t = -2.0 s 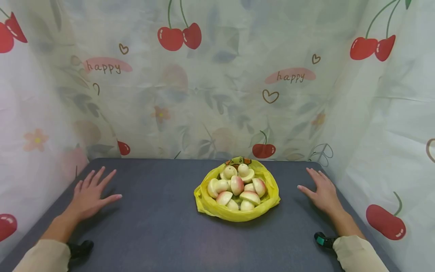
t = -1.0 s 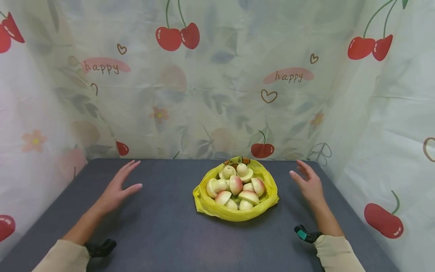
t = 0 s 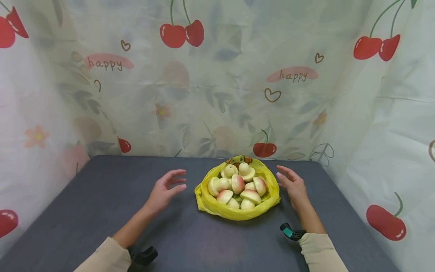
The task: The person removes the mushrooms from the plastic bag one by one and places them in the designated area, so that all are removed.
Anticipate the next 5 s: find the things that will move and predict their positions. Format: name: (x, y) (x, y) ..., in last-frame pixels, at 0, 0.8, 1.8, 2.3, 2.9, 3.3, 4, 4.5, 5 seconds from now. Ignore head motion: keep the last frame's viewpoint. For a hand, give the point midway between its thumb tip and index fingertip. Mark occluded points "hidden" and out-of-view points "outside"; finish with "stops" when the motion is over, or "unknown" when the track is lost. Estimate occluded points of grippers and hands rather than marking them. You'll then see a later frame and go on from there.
cream toy mushroom with red-tipped cap: (218, 186) (218, 186) (218, 186) (219, 185) (218, 185) (216, 181) (201, 167) (192, 164) (183, 164)
left hand: (186, 177) (209, 180) (218, 181) (218, 184) (217, 181) (216, 178) (201, 166) (192, 163) (184, 162)
right hand: (275, 168) (268, 182) stops

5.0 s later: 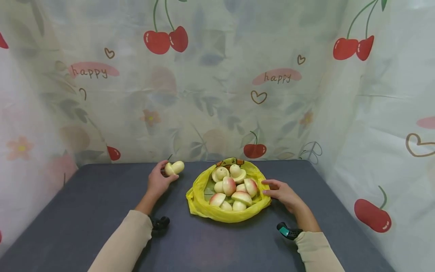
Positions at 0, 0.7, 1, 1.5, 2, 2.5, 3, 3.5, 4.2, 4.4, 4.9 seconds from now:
left hand: (175, 167) (177, 168) (178, 167) (179, 167) (178, 165) (189, 163) (212, 178) (222, 191) (224, 201) (224, 201) (216, 190)

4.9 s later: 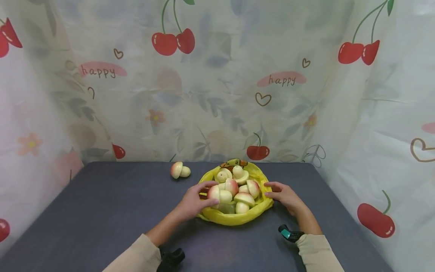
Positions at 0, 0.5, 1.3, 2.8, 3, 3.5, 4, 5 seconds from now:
cream toy mushroom with red-tipped cap: (219, 196) (203, 179) (175, 166) (156, 172) stops
left hand: (219, 190) (201, 173) (174, 162) (157, 167) stops

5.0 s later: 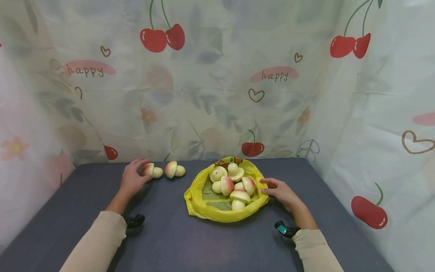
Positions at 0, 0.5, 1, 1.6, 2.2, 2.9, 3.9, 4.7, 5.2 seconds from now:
cream toy mushroom with red-tipped cap: (218, 175) (218, 175) (218, 175) (218, 175) (218, 175) (217, 175) (214, 176) (198, 175) (186, 181)
left hand: (154, 167) (166, 161) (188, 163) (211, 173) (222, 177) (221, 179) (216, 175) (195, 175) (183, 180)

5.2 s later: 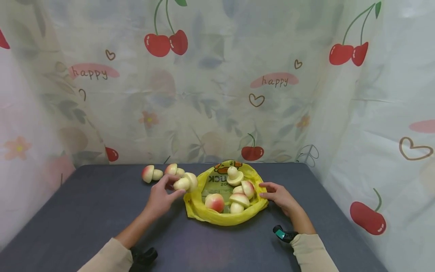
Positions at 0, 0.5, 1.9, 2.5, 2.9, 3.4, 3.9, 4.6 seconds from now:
cream toy mushroom with red-tipped cap: (186, 183) (164, 172) (124, 175) (126, 173) (128, 175) (130, 175) stops
left hand: (183, 182) (163, 170) (127, 172) (128, 172) (129, 174) (130, 175) (130, 175) (135, 174)

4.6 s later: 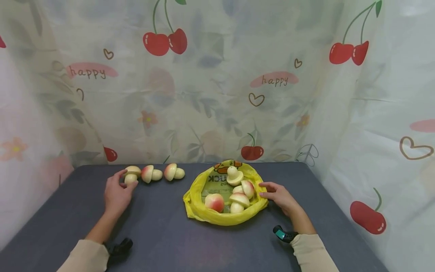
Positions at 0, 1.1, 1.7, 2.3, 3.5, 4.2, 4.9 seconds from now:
cream toy mushroom with red-tipped cap: (215, 202) (215, 202) (215, 202) (215, 203) (198, 193) (170, 190) (143, 199)
left hand: (135, 174) (187, 181) (215, 192) (218, 198) (200, 190) (174, 187) (149, 196)

